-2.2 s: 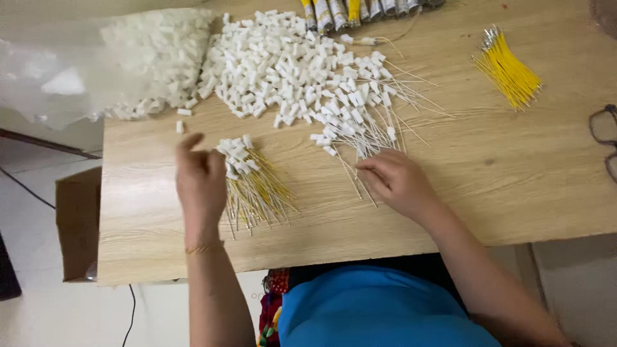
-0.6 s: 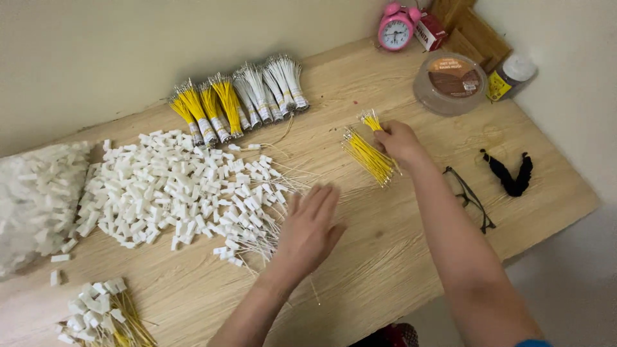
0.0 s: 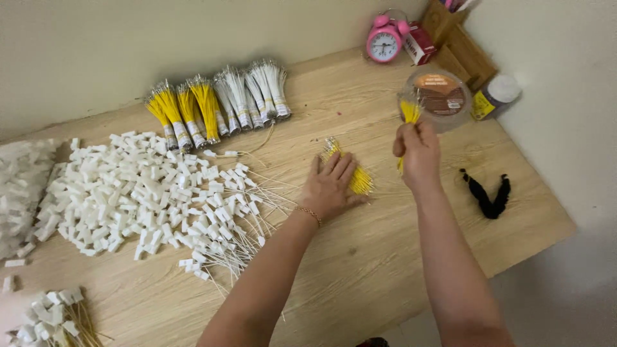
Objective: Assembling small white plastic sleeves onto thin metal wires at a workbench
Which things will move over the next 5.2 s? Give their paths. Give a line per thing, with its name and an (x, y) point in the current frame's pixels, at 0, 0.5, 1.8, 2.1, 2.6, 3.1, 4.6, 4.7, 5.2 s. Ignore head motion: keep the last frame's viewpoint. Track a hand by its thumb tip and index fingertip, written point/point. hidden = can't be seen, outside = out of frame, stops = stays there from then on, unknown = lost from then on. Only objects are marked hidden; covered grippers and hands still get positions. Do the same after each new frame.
small bunch of yellow wires: (408, 130) (293, 287) outside outside outside outside outside outside outside
white plastic sleeve with wire: (203, 275) (203, 275) (203, 275) (213, 276) (200, 307) (217, 310) (164, 307) (169, 312) (179, 328)
left hand: (370, 202)/(356, 162) (261, 248)/(276, 215) (191, 278)/(192, 263) (198, 283)/(202, 273) (188, 328)/(184, 313) (205, 326)/(205, 313) (144, 317)/(140, 305) (149, 322)/(146, 308) (154, 339)/(154, 319)
right hand: (406, 124)/(401, 130) (308, 279)/(301, 274) (263, 319)/(269, 329) (257, 319)/(262, 327) (226, 321)/(231, 339) (222, 322)/(230, 339) outside outside outside/(196, 344)

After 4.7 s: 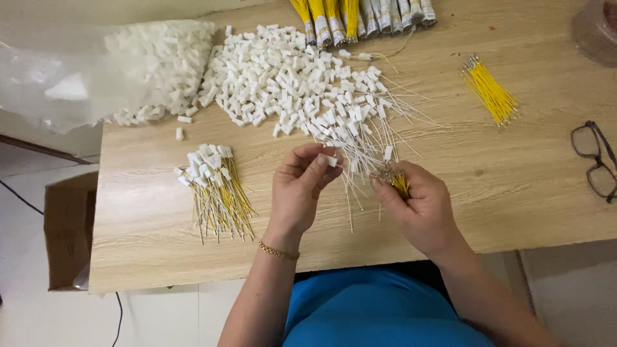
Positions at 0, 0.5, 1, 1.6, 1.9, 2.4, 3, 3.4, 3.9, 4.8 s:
small bunch of yellow wires: (399, 186) (392, 183) (387, 183) (382, 185) (413, 154) (371, 177) (392, 175) stops
white plastic sleeve with wire: (331, 161) (346, 170) (356, 175) (357, 178) (319, 179) (251, 175) (241, 163) stops
white plastic sleeve with wire: hidden hidden hidden hidden hidden hidden hidden hidden (328, 141) (362, 172)
left hand: (323, 158)/(321, 148) (336, 166)/(336, 152) (346, 168)/(342, 161) (349, 172)/(345, 166) (310, 174)/(307, 166) (241, 166)/(238, 159) (308, 142)/(310, 129) (323, 145)/(326, 136) (330, 148)/(331, 140) (359, 174)/(363, 169)
right hand: (373, 175)/(382, 191) (372, 180)/(377, 173) (366, 181)/(373, 173) (373, 181)/(374, 174) (397, 149)/(387, 150) (360, 186)/(364, 190) (377, 173)/(382, 182) (381, 170)/(382, 179) (378, 173)/(383, 183) (376, 175)/(378, 186)

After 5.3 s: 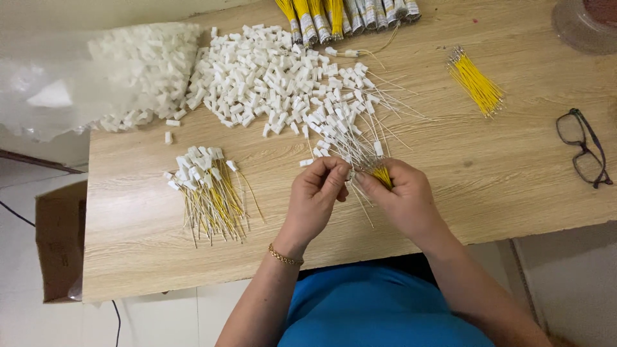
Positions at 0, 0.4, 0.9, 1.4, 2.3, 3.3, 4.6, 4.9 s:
small bunch of yellow wires: (382, 176) (383, 183) (371, 193) (365, 192) (413, 150) (379, 167) (376, 176) (373, 179)
white plastic sleeve with wire: (348, 174) (346, 178) (332, 187) (332, 184) (250, 158) stops
left hand: (342, 167)/(347, 169) (339, 167)/(343, 165) (325, 172)/(332, 171) (327, 170)/(330, 170) (257, 162)/(251, 160) (330, 162)/(325, 149) (326, 164)/(327, 157) (327, 165)/(331, 155)
right hand: (360, 175)/(362, 184) (366, 181)/(367, 182) (349, 192)/(358, 194) (348, 189)/(348, 185) (397, 142)/(392, 151) (357, 169)/(359, 167) (349, 175)/(352, 174) (352, 172)/(362, 177)

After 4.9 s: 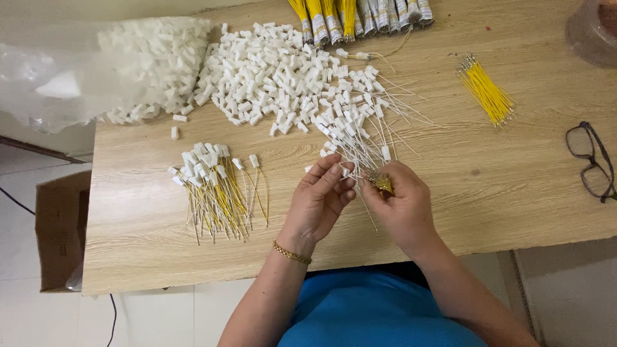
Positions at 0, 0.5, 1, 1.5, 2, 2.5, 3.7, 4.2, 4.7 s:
small bunch of yellow wires: (384, 185) (380, 191) (376, 189) (361, 194) (356, 193) (350, 192) (406, 175) (399, 178) (391, 177)
white plastic sleeve with wire: (345, 173) (350, 177) (336, 173) (334, 183) (326, 185) (322, 191) (245, 165) stops
white plastic sleeve with wire: hidden hidden hidden hidden hidden hidden (316, 150) (364, 174) (347, 174)
left hand: (336, 168)/(340, 159) (343, 174)/(343, 165) (341, 173)/(338, 163) (342, 183)/(338, 174) (333, 187)/(331, 180) (330, 189)/(328, 183) (328, 157)/(321, 144) (371, 174)/(369, 166) (355, 176)/(352, 164)
right hand: (362, 177)/(372, 182) (364, 186)/(364, 177) (361, 189)/(363, 186) (350, 195)/(356, 184) (345, 194)/(349, 182) (342, 196)/(347, 190) (387, 168)/(388, 172) (377, 171)/(378, 176) (366, 171)/(368, 175)

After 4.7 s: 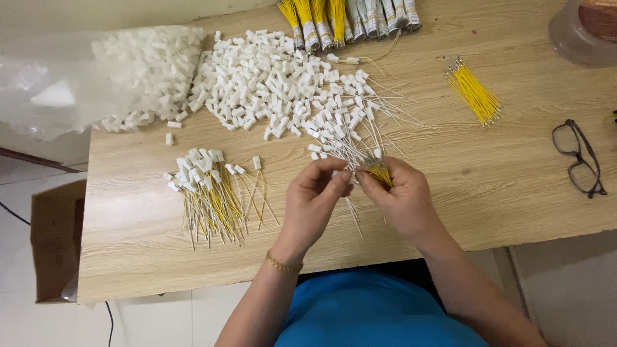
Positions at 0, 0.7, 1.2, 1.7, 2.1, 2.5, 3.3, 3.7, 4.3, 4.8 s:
small bunch of yellow wires: (382, 176) (380, 180) (381, 180) (377, 189) (370, 191) (371, 186) (438, 157) (422, 166) (386, 179) (374, 188)
white plastic sleeve with wire: (339, 174) (346, 174) (335, 175) (337, 177) (341, 180) (341, 179) (239, 172) (244, 178) stops
white plastic sleeve with wire: (314, 156) (314, 156) (314, 156) (314, 156) (314, 156) (314, 156) (314, 156) (314, 156) (322, 157) (332, 173)
left hand: (347, 176)/(344, 165) (344, 174)/(345, 169) (324, 165)/(330, 163) (326, 167)/(331, 167) (333, 170)/(336, 171) (334, 169)/(336, 171) (243, 167)/(239, 166) (324, 163)/(315, 157) (325, 164)/(324, 149) (331, 166)/(329, 161)
right hand: (357, 171)/(360, 174) (362, 179)/(364, 172) (360, 173)/(362, 180) (360, 179)/(365, 178) (356, 186)/(358, 179) (358, 183)/(359, 182) (423, 147)/(413, 147) (405, 160)/(399, 169) (360, 177)/(358, 175) (350, 185)/(354, 183)

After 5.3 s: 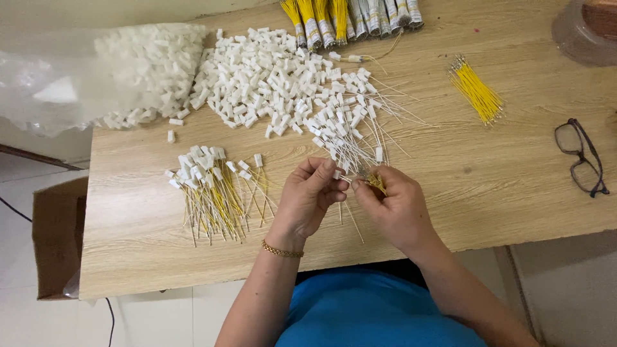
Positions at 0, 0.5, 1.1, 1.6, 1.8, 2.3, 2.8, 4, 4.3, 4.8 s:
small bunch of yellow wires: (376, 183) (375, 182) (367, 184) (385, 175) (432, 152) (392, 187) (381, 185) (378, 187) (372, 185) (361, 186)
white plastic sleeve with wire: (337, 174) (342, 177) (344, 179) (287, 179) (229, 161) (231, 174) stops
white plastic sleeve with wire: (330, 172) (330, 172) (330, 172) (330, 172) (330, 172) (331, 179) (338, 179) (346, 181) (347, 181) (341, 179)
left hand: (330, 161)/(331, 168) (335, 164)/(332, 173) (343, 167)/(337, 175) (287, 165)/(283, 168) (236, 153)/(224, 155) (327, 184)/(329, 176) (331, 176)/(341, 165) stops
right hand: (355, 178)/(360, 184) (357, 179)/(356, 183) (354, 187)/(358, 175) (365, 170)/(356, 182) (423, 143)/(411, 145) (376, 170)/(377, 184) (358, 173)/(358, 186) (362, 178)/(360, 180) (362, 181)/(361, 185) (353, 181)/(357, 182)

